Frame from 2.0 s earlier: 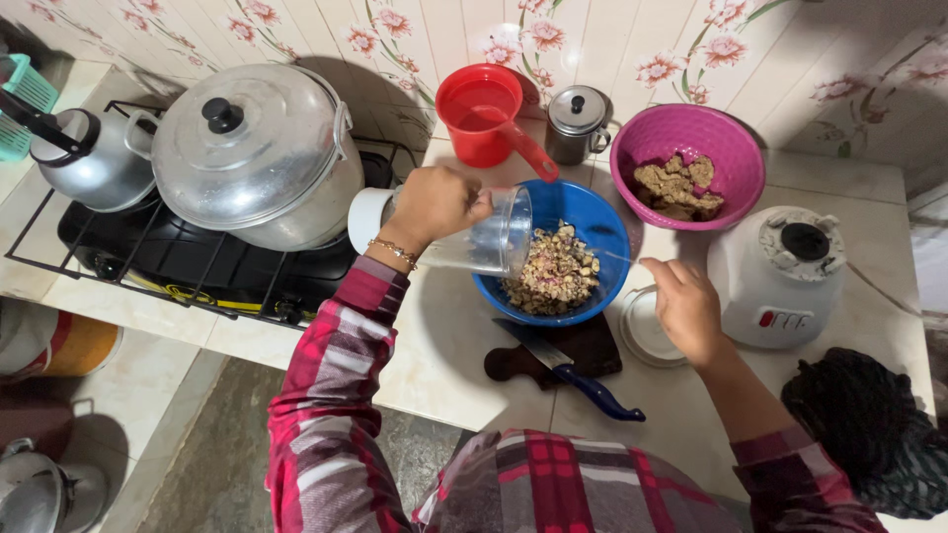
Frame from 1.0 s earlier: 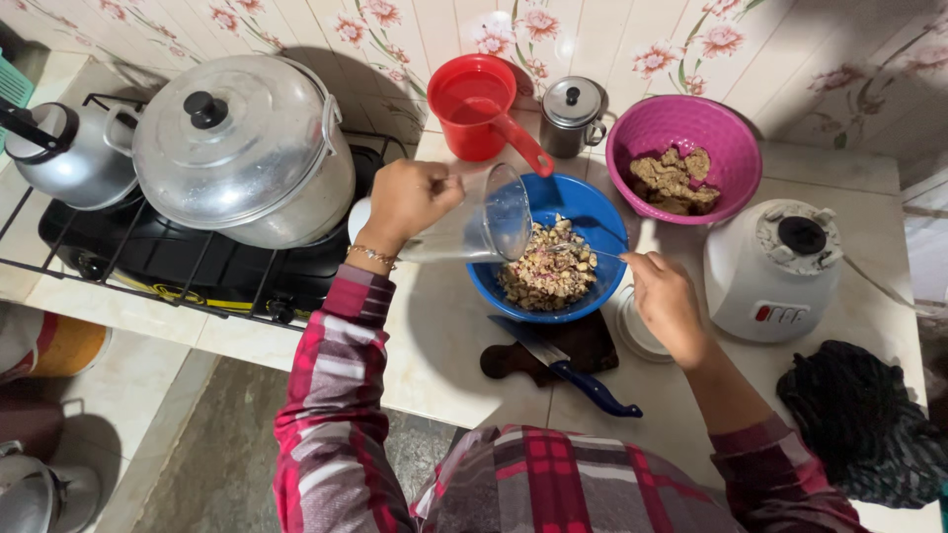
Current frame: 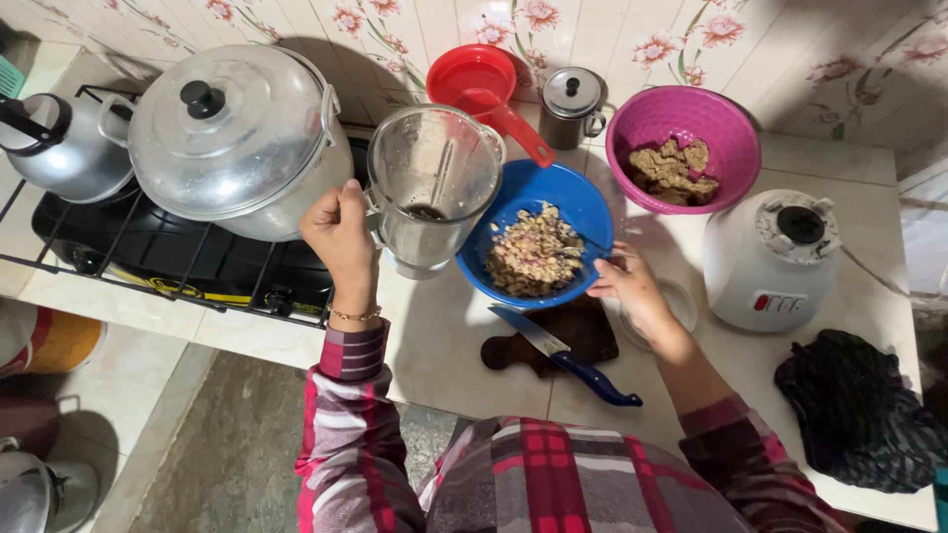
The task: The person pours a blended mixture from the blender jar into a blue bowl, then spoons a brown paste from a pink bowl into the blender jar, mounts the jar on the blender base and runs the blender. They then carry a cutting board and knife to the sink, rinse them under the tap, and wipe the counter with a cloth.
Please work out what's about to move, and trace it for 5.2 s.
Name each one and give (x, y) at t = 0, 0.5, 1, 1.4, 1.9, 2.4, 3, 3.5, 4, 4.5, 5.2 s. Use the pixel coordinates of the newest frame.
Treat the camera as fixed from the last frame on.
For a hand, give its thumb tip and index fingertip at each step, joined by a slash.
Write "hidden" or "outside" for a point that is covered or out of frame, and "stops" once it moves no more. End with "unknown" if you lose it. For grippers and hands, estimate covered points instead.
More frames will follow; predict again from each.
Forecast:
clear blender jar: (432, 185) (527, 161) (712, 202) (737, 212) (694, 224) (671, 204) (668, 232) stops
metal spoon: (581, 255) (581, 255) (581, 255) (581, 255) (581, 255) (581, 255) (581, 255) (581, 255) (581, 255) (505, 243) (506, 214)
blue plastic bowl: (536, 235) (478, 224) stops
pink plastic bowl: (683, 150) (683, 150) (683, 150) (683, 150) (683, 150) (689, 129) (730, 110) (945, 202) (686, 403) (477, 371) (424, 349)
round white blender lid: (664, 314) (664, 314) (704, 332) (687, 342) stops
left hand: (350, 183)/(351, 223) (426, 165)/(431, 207) (621, 187)/(603, 225) (643, 195)/(626, 230) (620, 208)/(611, 236) (596, 196)/(588, 223) (588, 231)/(575, 211) (598, 312)/(594, 293) (587, 399)/(586, 350) (425, 430)/(427, 399) (390, 417)/(386, 380)
right hand: (597, 262)/(600, 248) (579, 269)/(584, 243) (661, 358)/(676, 304) (662, 351)/(678, 303) (767, 233)/(773, 225) (747, 143)/(765, 145) (790, 134)/(790, 132) outside (777, 376)/(771, 360) (528, 233)/(527, 230) (532, 209)/(531, 207)

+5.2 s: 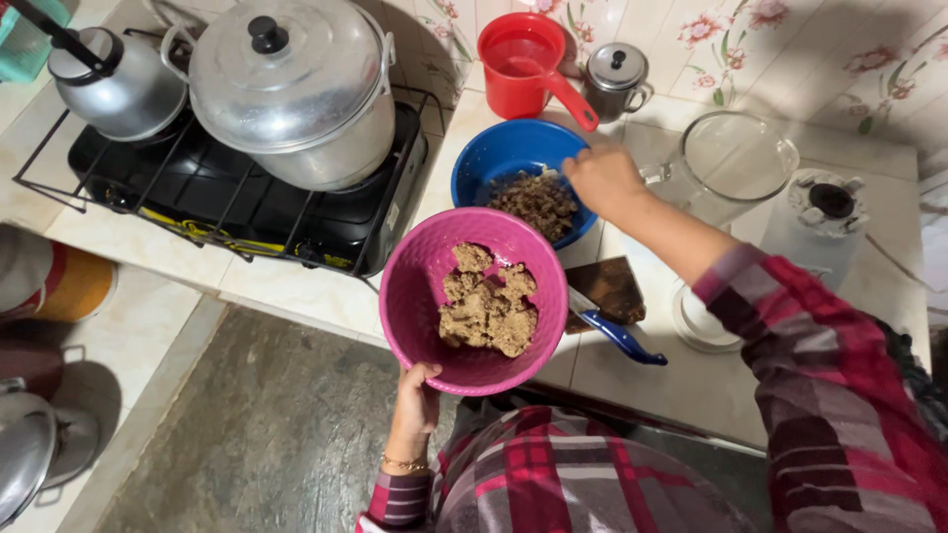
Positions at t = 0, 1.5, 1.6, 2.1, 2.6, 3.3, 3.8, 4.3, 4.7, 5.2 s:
metal spoon: (557, 178) (771, 91) (761, 103) (785, 88) (790, 171) (774, 170) outside (768, 70) (745, 101) (837, 43)
pink plastic bowl: (472, 301) (749, 19) (751, 18) (749, 19) (680, 4) (705, 19) (799, 29) (818, 39) (826, 36) (736, 16)
left hand: (432, 368)/(425, 335) (647, 83)/(621, 4) (649, 79)/(622, 5) (653, 71)/(628, 20) (611, 66)/(577, 22) (625, 81)/(593, 29) (678, 98)/(654, 25) (700, 96)/(678, 30) (709, 88)/(682, 28) (637, 68)/(611, 33)
right hand: (582, 175)/(580, 173) (814, 86)/(807, 86) (797, 98)/(785, 94) (833, 89)/(816, 82) (846, 186)/(845, 179) (829, 196)/(832, 190) outside (810, 91)/(803, 81) (772, 101)/(761, 96) (886, 82)/(878, 73)

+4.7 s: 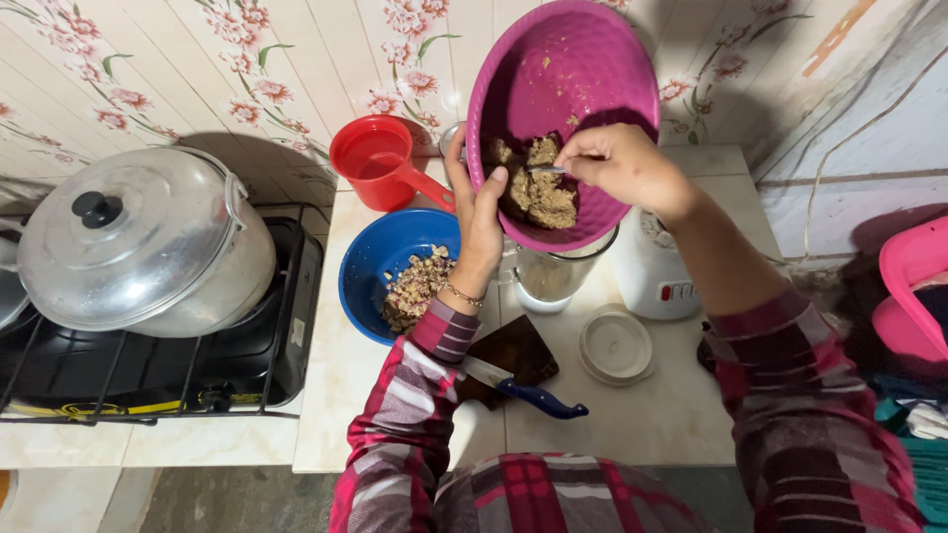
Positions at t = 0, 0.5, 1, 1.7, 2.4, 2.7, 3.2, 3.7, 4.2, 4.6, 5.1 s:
metal spoon: (545, 169) (592, 114) (607, 211) (529, 170) (555, 166) (614, 173) (613, 199) (545, 142) (528, 207) (569, 177) (597, 218)
pink plastic bowl: (561, 124) (502, 111) (456, 121) (526, 114) (525, 120) (459, 113) (457, 121) (526, 124) (530, 121) (507, 117) (450, 120)
left hand: (499, 174)/(464, 127) (439, 166)/(415, 136) (404, 185)/(378, 154) (475, 183)/(431, 138) (467, 189)/(433, 155) (414, 183)/(387, 156) (409, 195)/(385, 165) (473, 199)/(426, 151) (486, 201)/(429, 148) (458, 193)/(414, 153) (414, 195)/(367, 162)
right hand: (563, 167)/(554, 164) (636, 140)/(628, 133) (649, 237)/(648, 231) (571, 217)/(558, 189) (587, 177)/(569, 168) (651, 198)/(646, 187) (649, 224)/(645, 216) (593, 181)/(577, 156) (557, 233)/(542, 214) (604, 191)/(589, 183) (633, 244)/(632, 236)

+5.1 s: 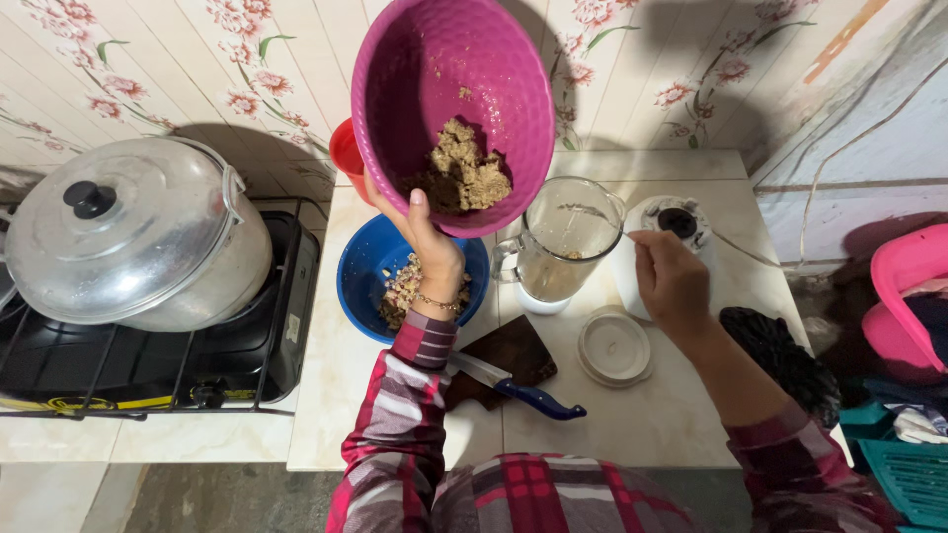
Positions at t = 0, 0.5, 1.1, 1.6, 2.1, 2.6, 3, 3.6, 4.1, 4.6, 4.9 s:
metal spoon: (600, 218) (602, 140) (543, 178) (542, 208) (615, 187) (604, 218) (597, 152) (542, 180) (538, 211) (611, 186) (598, 209)
pink plastic bowl: (453, 116) (506, 121) (542, 121) (532, 119) (461, 116) (459, 121) (511, 126) (539, 125) (542, 124) (463, 114) (446, 111)
left hand: (416, 192)/(368, 158) (456, 199)/(409, 153) (488, 200)/(436, 140) (476, 197)/(432, 145) (422, 194)/(380, 158) (417, 199)/(406, 169) (449, 207)/(418, 162) (486, 211)/(433, 146) (486, 209)/(435, 146) (434, 193)/(374, 153) (417, 196)/(359, 155)
right hand: (636, 244)/(635, 236) (648, 174)/(643, 162) (579, 215)/(563, 184) (568, 210)/(552, 206) (645, 210)/(645, 202) (640, 240)/(639, 232) (640, 185)/(631, 169) (577, 210)/(562, 187) (559, 215)/(541, 210) (642, 210)/(632, 194) (638, 241)/(629, 227)

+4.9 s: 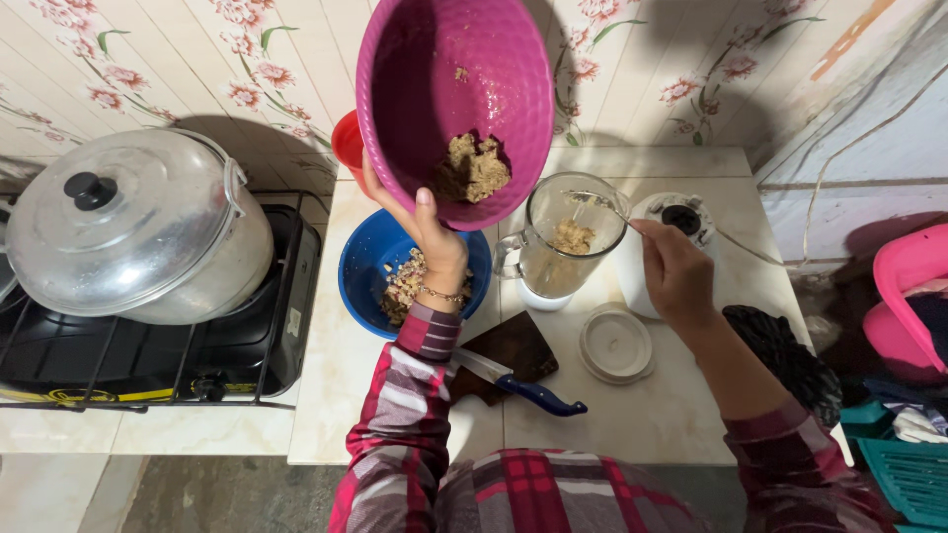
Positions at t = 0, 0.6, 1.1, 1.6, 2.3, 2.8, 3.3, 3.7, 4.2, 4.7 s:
metal spoon: (604, 207) (604, 82) (597, 122) (574, 166) (567, 175) (575, 152) (532, 193) (546, 203) (614, 202) (602, 224)
pink plastic bowl: (455, 107) (540, 121) (545, 122) (544, 119) (538, 120) (545, 122) (532, 117) (542, 116) (476, 109) (470, 108)
left hand: (425, 192)/(367, 149) (475, 209)/(431, 140) (476, 209)/(430, 137) (475, 208)/(428, 137) (472, 210)/(428, 143) (480, 216)/(431, 143) (489, 207)/(428, 142) (492, 201)/(437, 137) (439, 190)/(380, 142) (432, 191)/(375, 142)
right hand: (644, 240)/(635, 226) (670, 128)/(653, 114) (654, 133)/(638, 122) (629, 169)/(608, 167) (635, 193)/(611, 182) (626, 177)/(612, 163) (569, 232)/(557, 210) (577, 200)/(557, 203) (659, 231)/(653, 220) (642, 249)/(636, 241)

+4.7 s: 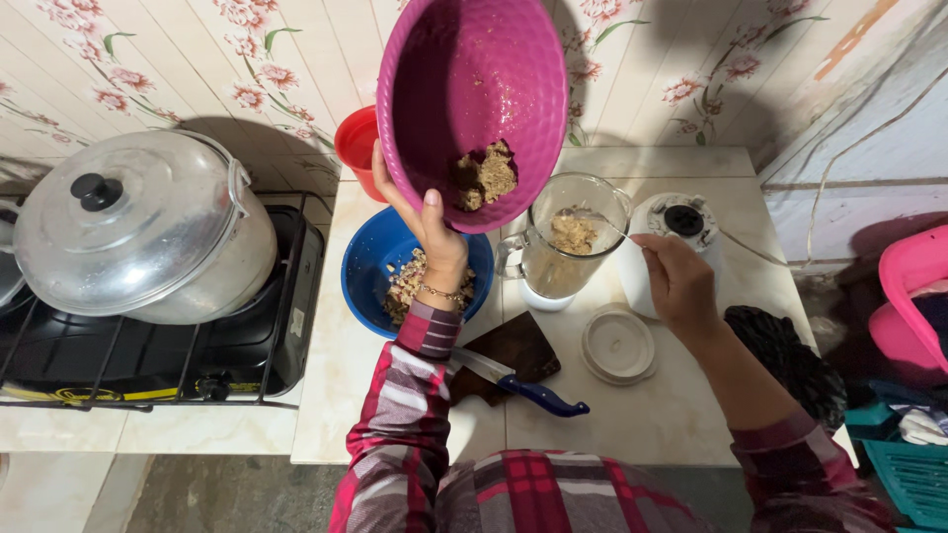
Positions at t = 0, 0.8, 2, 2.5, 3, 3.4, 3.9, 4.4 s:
metal spoon: (604, 224) (617, 192) (557, 206) (601, 227) (613, 174) (568, 172) (543, 209) (604, 191)
pink plastic bowl: (472, 108) (491, 111) (529, 120) (470, 108) (502, 116) (546, 123) (557, 124) (476, 109)
left hand: (434, 190)/(377, 142) (445, 200)/(392, 143) (468, 197)/(429, 143) (423, 189)/(379, 145) (446, 199)/(403, 144) (492, 214)/(436, 139) (493, 208)/(448, 141) (434, 190)/(383, 140)
right hand: (644, 249)/(639, 240) (660, 218)/(653, 209) (596, 204)/(576, 205) (638, 252)/(633, 241) (662, 201)/(656, 192) (608, 192)/(600, 181) (576, 214)/(558, 214) (642, 209)/(632, 197)

